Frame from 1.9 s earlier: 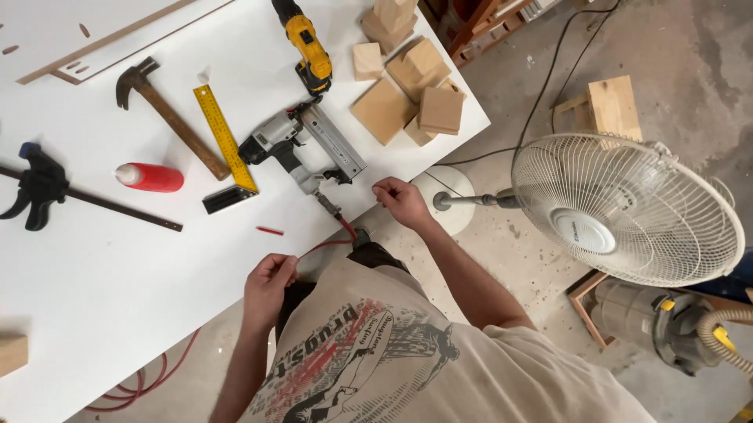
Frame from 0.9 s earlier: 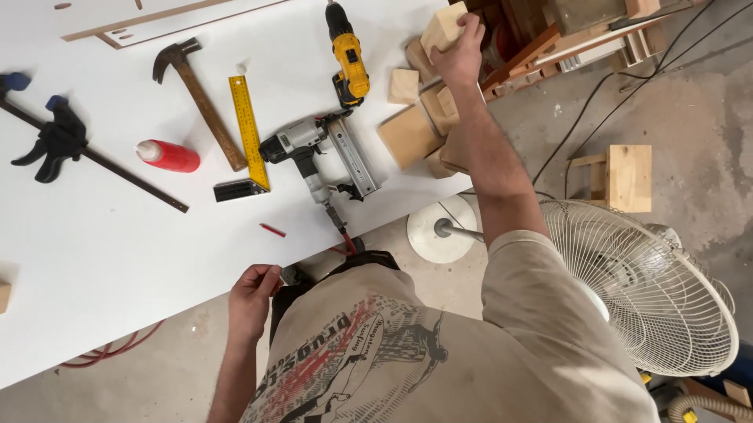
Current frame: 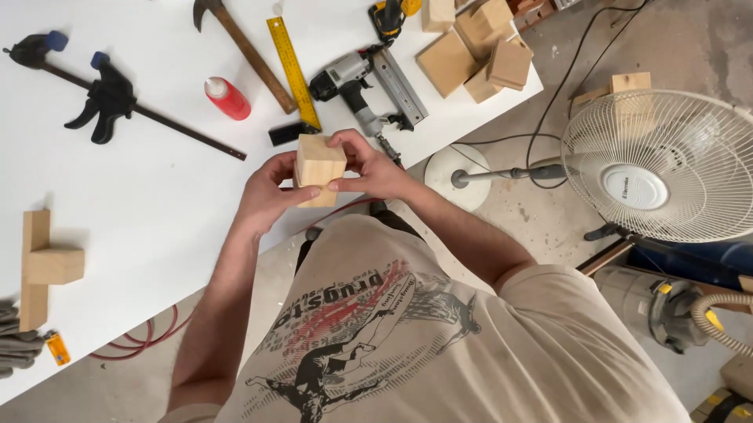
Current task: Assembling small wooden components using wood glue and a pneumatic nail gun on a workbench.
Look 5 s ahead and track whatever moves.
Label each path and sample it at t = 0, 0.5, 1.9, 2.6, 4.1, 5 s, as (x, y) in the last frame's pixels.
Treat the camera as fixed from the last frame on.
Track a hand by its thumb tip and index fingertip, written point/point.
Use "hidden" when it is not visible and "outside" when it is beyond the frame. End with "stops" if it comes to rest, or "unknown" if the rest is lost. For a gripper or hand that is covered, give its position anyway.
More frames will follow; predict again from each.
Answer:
light wooden cube block: (320, 159) (291, 172) (307, 165) (336, 161) (294, 195) (292, 201)
light wooden cube block: (315, 192) (286, 213) (308, 206) (290, 178) (269, 206) (273, 205)
left hand: (321, 194)/(302, 156) (285, 207)/(272, 181) (301, 196)/(293, 177) (280, 185)/(274, 160) (289, 215)/(270, 188) (291, 214)/(272, 187)
right hand: (330, 188)/(331, 142) (293, 207)/(288, 157) (316, 192)/(301, 149) (346, 177)/(337, 144) (299, 213)/(281, 181) (313, 213)/(271, 189)

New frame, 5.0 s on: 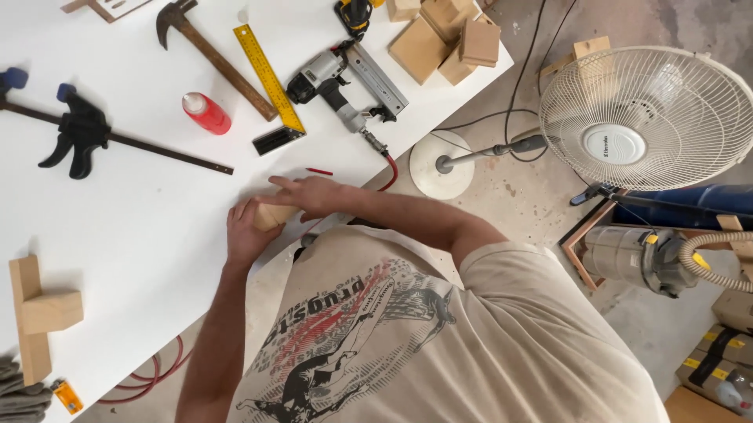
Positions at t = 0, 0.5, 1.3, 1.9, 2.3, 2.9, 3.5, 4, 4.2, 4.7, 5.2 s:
light wooden cube block: (454, 6) (454, 6) outside (494, 31) (490, 36) (494, 33) (497, 36) (497, 36) (497, 36) (497, 36) (506, 33)
square brown MDF piece: (480, 42) (480, 42) (480, 42) (480, 42) (474, 51) (407, 69) (412, 108) (438, 126) (441, 114) (431, 107) (431, 107)
left hand: (283, 223)/(259, 200) (288, 220)/(254, 190) (377, 152)/(366, 135) (440, 82)/(428, 82) (476, 45)/(453, 48) (398, 60)/(396, 66) (410, 103)/(400, 103) (400, 168)/(393, 167) (378, 179)/(374, 179) (365, 169)/(358, 172) (376, 187)/(365, 191)
right hand: (305, 219)/(259, 201) (401, 122)/(398, 109) outside (493, 22)/(504, 15) (492, 31)/(503, 21) (494, 30)/(506, 24) (493, 80)/(490, 84) (452, 135)/(446, 138) (455, 123)/(448, 128) (492, 76)/(516, 57) (487, 45)/(516, 25)

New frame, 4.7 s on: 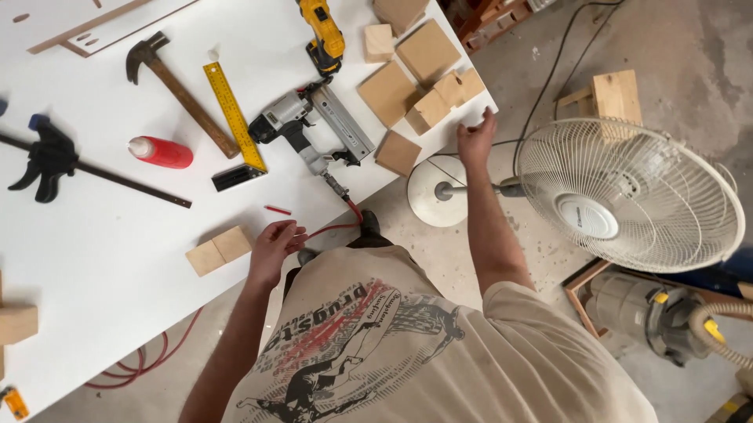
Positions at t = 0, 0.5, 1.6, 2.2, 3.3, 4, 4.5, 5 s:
light wooden cube block: (232, 243) (232, 243) (232, 243) (232, 243) (169, 274) (160, 282) stops
light wooden cube block: (204, 258) (204, 258) (204, 258) (184, 273) (134, 295) stops
light wooden cube block: (469, 83) (478, 84) (263, 243) (233, 241) (187, 265) (179, 271) stops
light wooden cube block: (16, 323) (16, 323) (16, 323) (16, 323) (16, 323) outside (1, 316) (171, 294)
left hand: (294, 225)/(294, 223) (308, 241)/(302, 241) (195, 286)/(179, 273) (199, 270)/(177, 270) (156, 289)/(132, 290) (2, 324)/(5, 334) (32, 298)/(2, 330) (203, 307)/(169, 283)
right hand: (463, 125)/(489, 108) (460, 93)/(489, 76) (280, 255)/(263, 228) (248, 255)/(221, 228) (193, 284)/(172, 253) (231, 249)/(237, 239) (224, 255)/(237, 242) (200, 300)/(180, 264)

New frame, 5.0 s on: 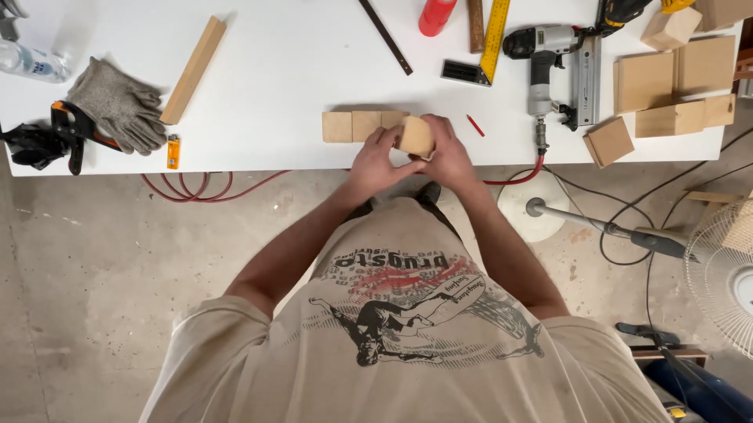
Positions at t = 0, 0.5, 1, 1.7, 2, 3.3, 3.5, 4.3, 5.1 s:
light wooden cube block: (366, 125) (367, 123) (367, 124) (368, 126) (368, 126) (368, 126) (368, 126) (370, 123) (341, 131)
light wooden cube block: (337, 126) (342, 122) (343, 124) (338, 125) (338, 125) (338, 125) (338, 125) (347, 126) (317, 137)
light wooden cube block: (393, 120) (395, 124) (396, 124) (396, 126) (396, 126) (396, 126) (396, 126) (396, 122) (381, 110)
light wooden cube block: (415, 136) (420, 124) (419, 123) (423, 126) (423, 126) (423, 126) (423, 126) (416, 122) (403, 110)
left hand: (423, 166)/(402, 127) (352, 147)/(351, 108) (356, 146)/(355, 110) (365, 151)/(352, 98) (363, 158)/(349, 129) (375, 173)/(360, 129) (371, 167)/(360, 131) (358, 145)/(358, 122) (333, 153)/(329, 131)
right hand: (411, 159)/(423, 116) (415, 147)/(414, 108) (409, 145)/(409, 109) (401, 154)/(412, 101) (397, 159)/(410, 125) (377, 179)/(381, 131) (393, 160)/(396, 126) (412, 141)/(407, 124) (397, 129)/(393, 112)

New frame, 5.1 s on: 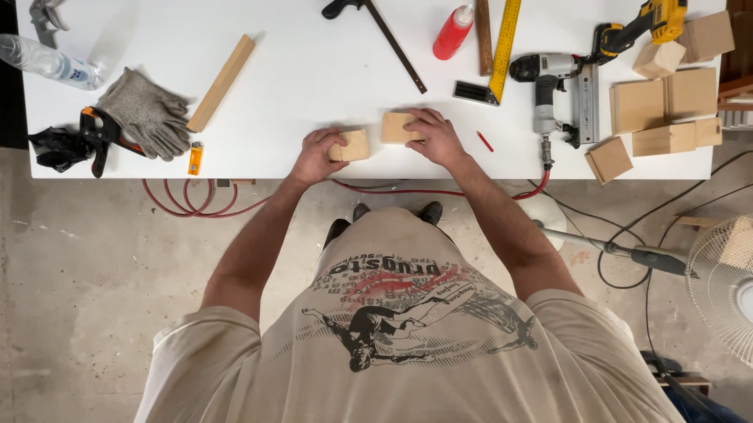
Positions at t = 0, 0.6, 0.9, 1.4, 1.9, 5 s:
light wooden cube block: (356, 145) (387, 139) (417, 146) (442, 153) (352, 130) (329, 128)
light wooden cube block: (337, 148) (364, 166) (395, 173) (414, 176) (336, 141) (298, 130)
left hand: (347, 166)/(344, 145) (375, 162)/(365, 142) (409, 155)/(399, 143) (429, 164)/(418, 149) (349, 156)/(338, 136) (290, 142)/(268, 113)
right hand: (409, 145)/(405, 130) (398, 177)/(419, 140) (391, 190)/(434, 133) (438, 184)/(463, 140) (435, 155)/(437, 137) unknown

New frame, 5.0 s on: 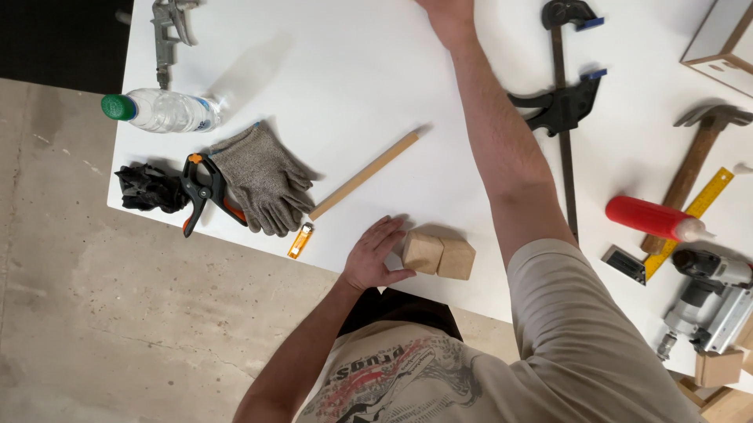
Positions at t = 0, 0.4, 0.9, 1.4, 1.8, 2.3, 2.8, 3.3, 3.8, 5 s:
light wooden cube block: (456, 258) (456, 258) (456, 258) (456, 258) (456, 258) (456, 258) (456, 258) (456, 258) (456, 258) (511, 270)
light wooden cube block: (422, 253) (422, 253) (422, 253) (422, 253) (422, 253) (422, 253) (422, 253) (422, 253) (422, 253) (500, 272)
light wooden cube block: hidden (503, 182) (586, 303) (571, 292) (578, 299) outside outside outside outside hidden
left hand: (420, 275)/(407, 234) (422, 271)/(409, 234) (423, 258)/(411, 238) (519, 324)/(520, 311) (596, 333)/(590, 306) (568, 319)/(559, 288) (578, 318)/(568, 293) (577, 317)/(567, 292) (520, 292)/(516, 277) (501, 294)/(519, 268)

